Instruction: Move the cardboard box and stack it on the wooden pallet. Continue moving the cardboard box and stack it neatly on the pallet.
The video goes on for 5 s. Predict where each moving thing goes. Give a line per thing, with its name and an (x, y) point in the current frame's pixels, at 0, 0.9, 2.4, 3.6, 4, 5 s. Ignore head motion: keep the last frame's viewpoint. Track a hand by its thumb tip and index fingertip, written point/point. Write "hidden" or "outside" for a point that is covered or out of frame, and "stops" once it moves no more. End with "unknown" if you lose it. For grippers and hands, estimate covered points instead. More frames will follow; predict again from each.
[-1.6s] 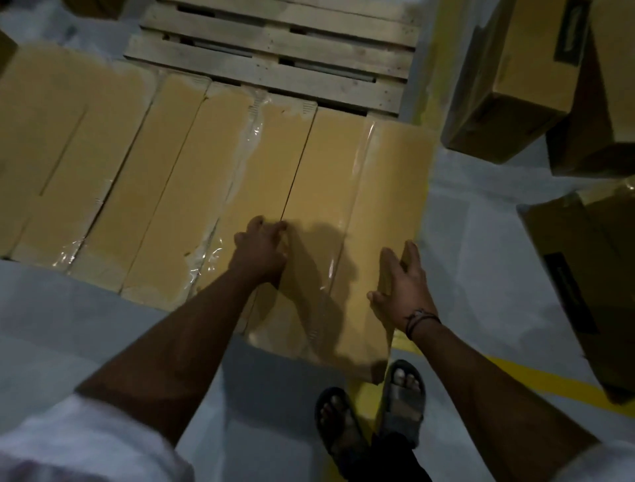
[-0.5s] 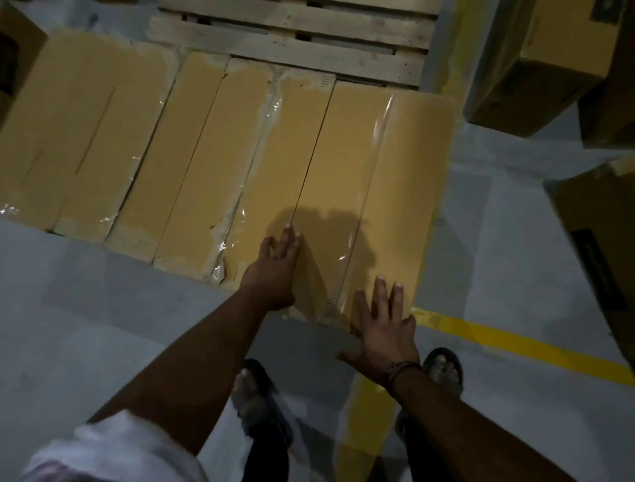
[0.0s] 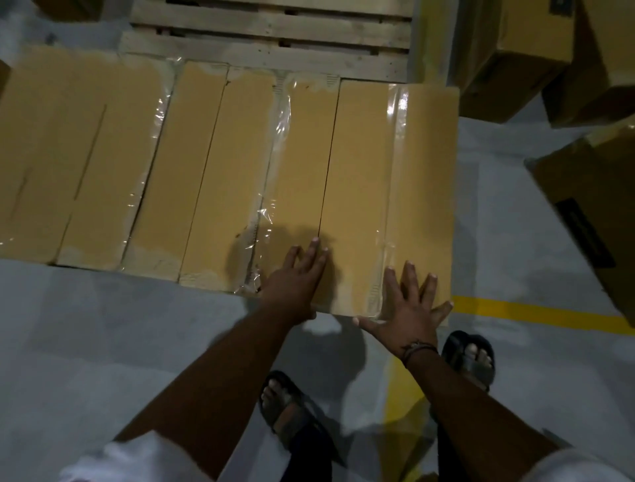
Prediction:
taped brown cardboard box: (387, 201) (386, 194) (371, 193) (328, 209) stops
left hand: (312, 315)/(324, 246) (334, 307)/(322, 246) (328, 288)/(313, 228) unknown
right hand: (353, 319)/(390, 268) (372, 304)/(407, 253) (397, 255)/(436, 221) unknown

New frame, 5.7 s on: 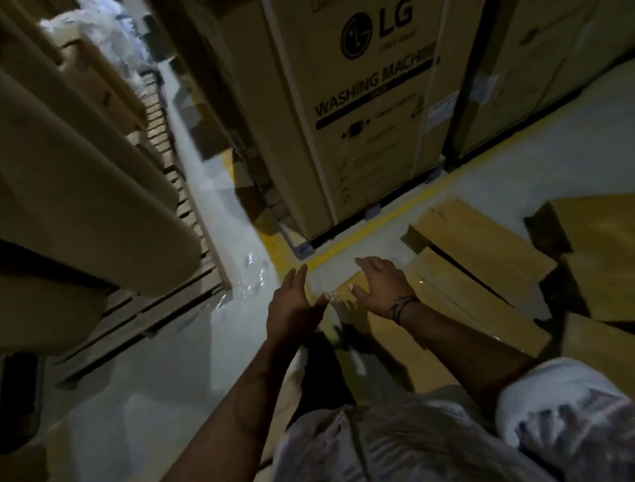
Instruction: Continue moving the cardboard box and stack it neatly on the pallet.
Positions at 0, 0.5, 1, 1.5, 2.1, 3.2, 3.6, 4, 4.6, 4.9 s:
taped brown Crompton cardboard box: (402, 343) (402, 343) (402, 343) (402, 343) (402, 343) (343, 377) (359, 375) (353, 367) (341, 412) (330, 431)
left hand: (328, 292)/(303, 264) (315, 220)/(323, 195) (301, 259)/(328, 242) (248, 308)/(283, 300) (300, 300)/(328, 301) (355, 335)/(363, 337) (356, 345)/(384, 349) (345, 360)/(373, 362) (317, 419)/(350, 421) (310, 434)/(344, 439)
right hand: (352, 284)/(358, 258) (352, 235)/(378, 229) (334, 284)/(362, 299) (256, 342)/(278, 364) (295, 311)/(306, 334) (348, 346)/(345, 374) (340, 364)/(335, 392) (340, 365)/(336, 391) (309, 421)/(304, 461) (296, 438)/(290, 474)

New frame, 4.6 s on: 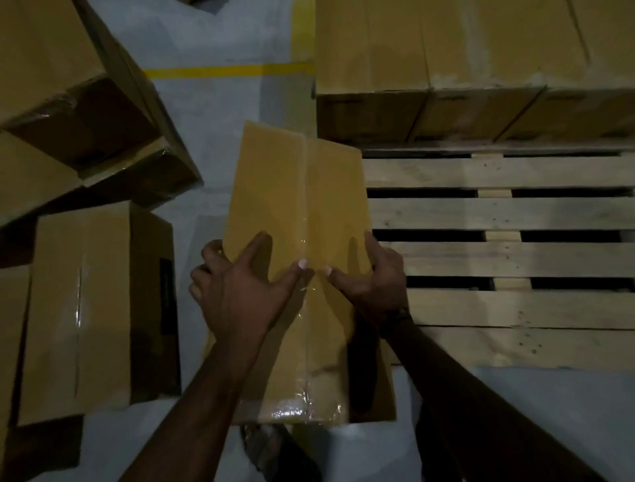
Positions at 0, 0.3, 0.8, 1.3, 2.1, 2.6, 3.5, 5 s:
taped brown Crompton cardboard box: (305, 273) (329, 257) (377, 219) (377, 218) (377, 215) (372, 214) (380, 212) (374, 211)
left hand: (303, 259)/(261, 234) (318, 238)/(275, 210) (355, 276)/(320, 234) (355, 338)/(330, 273) (352, 337)/(332, 278) (354, 336)/(331, 271) (353, 331)/(334, 268) (351, 327)/(330, 269)
right hand: (325, 268)/(365, 232) (355, 253)/(389, 221) (385, 280)/(413, 232) (394, 343)/(416, 283) (403, 335)/(415, 282) (396, 336)/(430, 262) (401, 338)/(432, 269) (403, 331)/(430, 267)

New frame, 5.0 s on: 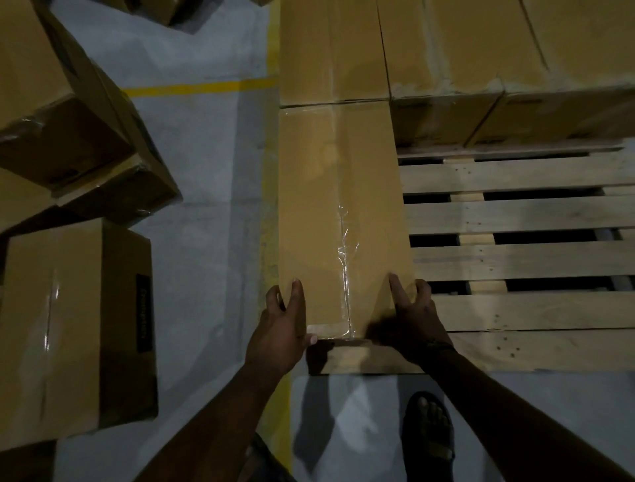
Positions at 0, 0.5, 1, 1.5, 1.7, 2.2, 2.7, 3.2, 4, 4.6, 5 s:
taped brown Crompton cardboard box: (342, 219) (343, 220) (343, 219) (343, 219) (345, 217) (326, 226) stops
taped brown cardboard box: (60, 328) (60, 328) (60, 328) (60, 328) (60, 328) (60, 328) (60, 328) (60, 328) (60, 318) (80, 315) (80, 319)
left hand: (316, 337)/(293, 278) (316, 336)/(296, 275) (315, 334)/(308, 280) (315, 330)/(315, 275) (315, 332)/(315, 277) (305, 324)/(288, 276) (73, 399)/(55, 360) outside outside (31, 349)/(1, 323) (10, 325)/outside
right hand: (367, 338)/(393, 272) (367, 342)/(393, 271) (367, 344)/(388, 280) (351, 336)/(363, 268) (350, 338)/(357, 269) (331, 322)/(345, 264) (124, 366)/(158, 310) (27, 393)/(72, 340) (18, 354)/(49, 307) (44, 348)/(73, 304) (37, 323)/(74, 287)

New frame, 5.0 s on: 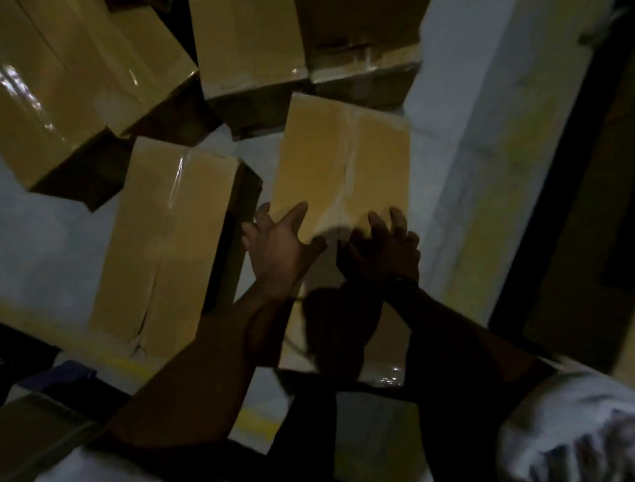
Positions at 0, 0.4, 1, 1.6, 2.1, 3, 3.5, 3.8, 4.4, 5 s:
taped brown cardboard box: (339, 238) (550, 262) outside outside outside outside outside outside outside outside
left hand: (327, 237)/(303, 202) outside/(585, 181) unknown
right hand: (344, 243)/(372, 212) outside unknown

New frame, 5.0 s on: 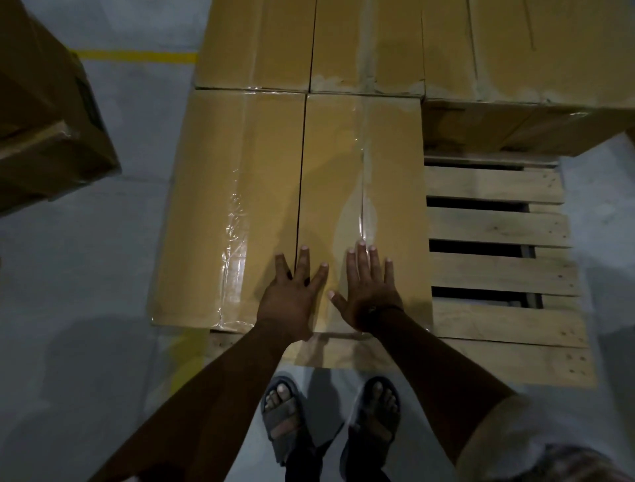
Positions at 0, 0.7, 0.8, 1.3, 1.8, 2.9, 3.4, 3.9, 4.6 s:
taped brown Crompton cardboard box: outside outside outside outside outside outside outside outside (616, 359)
left hand: (317, 336)/(326, 260) (291, 324)/(258, 222) (272, 349)/(219, 219) unknown
right hand: (328, 288)/(353, 248) (319, 294)/(369, 224) (300, 289)/(364, 196) unknown

